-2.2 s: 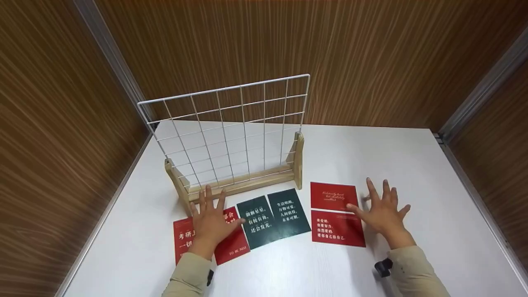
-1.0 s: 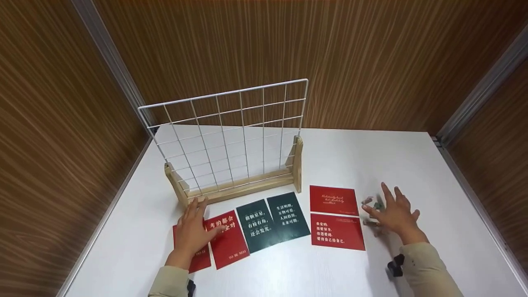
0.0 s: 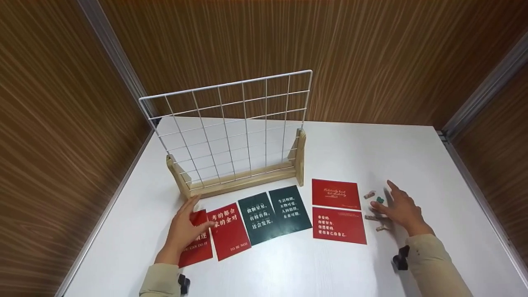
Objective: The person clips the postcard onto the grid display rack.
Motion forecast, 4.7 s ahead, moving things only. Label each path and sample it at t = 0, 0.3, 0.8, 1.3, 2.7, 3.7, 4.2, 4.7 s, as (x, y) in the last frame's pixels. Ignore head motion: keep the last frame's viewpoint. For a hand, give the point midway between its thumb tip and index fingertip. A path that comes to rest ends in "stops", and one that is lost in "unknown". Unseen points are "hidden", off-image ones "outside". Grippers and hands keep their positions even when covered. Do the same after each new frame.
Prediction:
red postcard with 'YOU CAN DO IT' text: (193, 238) (193, 238) (193, 238) (193, 238) (194, 238) (190, 233) (191, 225) (195, 214)
wooden clip with green decoration: (378, 201) (378, 201) (378, 201) (378, 201) (376, 203) (377, 196) (375, 188) (368, 180)
left hand: (212, 205) (205, 208) (195, 213) (188, 214) (186, 219) (184, 216) (184, 209) (189, 199)
right hand: (383, 190) (383, 190) (382, 191) (383, 193) (382, 204) (385, 196) (383, 189) (375, 181)

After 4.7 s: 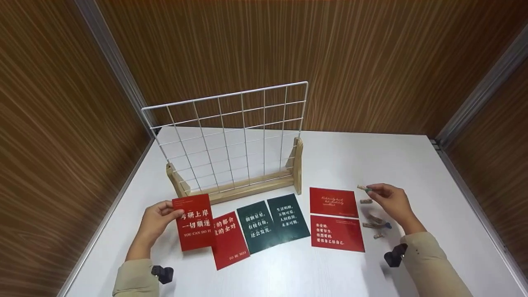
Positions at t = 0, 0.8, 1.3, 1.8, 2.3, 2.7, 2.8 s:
red postcard with 'YOU CAN DO IT' text: (194, 222) (202, 208) (217, 196) (238, 184) (258, 175) (268, 168) (270, 165)
wooden clip with green decoration: (365, 188) (343, 178) (336, 167) (330, 159) (328, 148) (330, 140) (329, 137)
left hand: (188, 207) (195, 192) (209, 182) (230, 167) (250, 158) (261, 150) (263, 147)
right hand: (371, 189) (351, 176) (344, 165) (339, 157) (336, 146) (338, 136) (338, 134)

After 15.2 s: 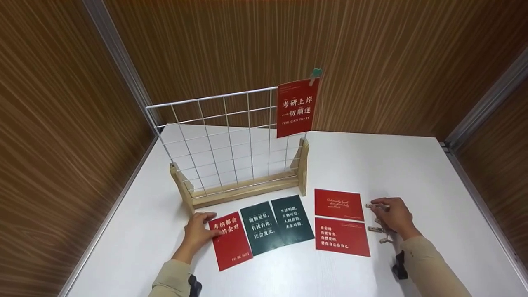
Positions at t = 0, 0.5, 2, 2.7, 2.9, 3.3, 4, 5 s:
red postcard with 'TO BE NO.1' text: (230, 241) (230, 241) (228, 236) (228, 230) (229, 227) (230, 218) (241, 194) (256, 164)
wooden clip with pink decoration: (373, 205) (373, 205) (378, 194) (374, 191) (374, 191) (373, 188) (366, 170) (364, 134)
left hand: (223, 220) (224, 222) (221, 217) (221, 209) (221, 208) (223, 200) (232, 175) (247, 145)
right hand: (376, 203) (375, 204) (381, 192) (378, 188) (379, 186) (378, 182) (373, 168) (370, 130)

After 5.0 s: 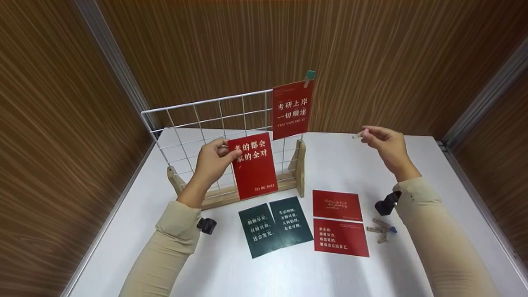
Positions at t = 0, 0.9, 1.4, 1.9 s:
red postcard with 'TO BE NO.1' text: (252, 167) (256, 145) (254, 135) (251, 129)
wooden clip with pink decoration: (360, 134) (348, 103) (335, 91) (322, 81)
left hand: (243, 148) (247, 125) (246, 116) (243, 110)
right hand: (366, 130) (355, 100) (343, 88) (330, 77)

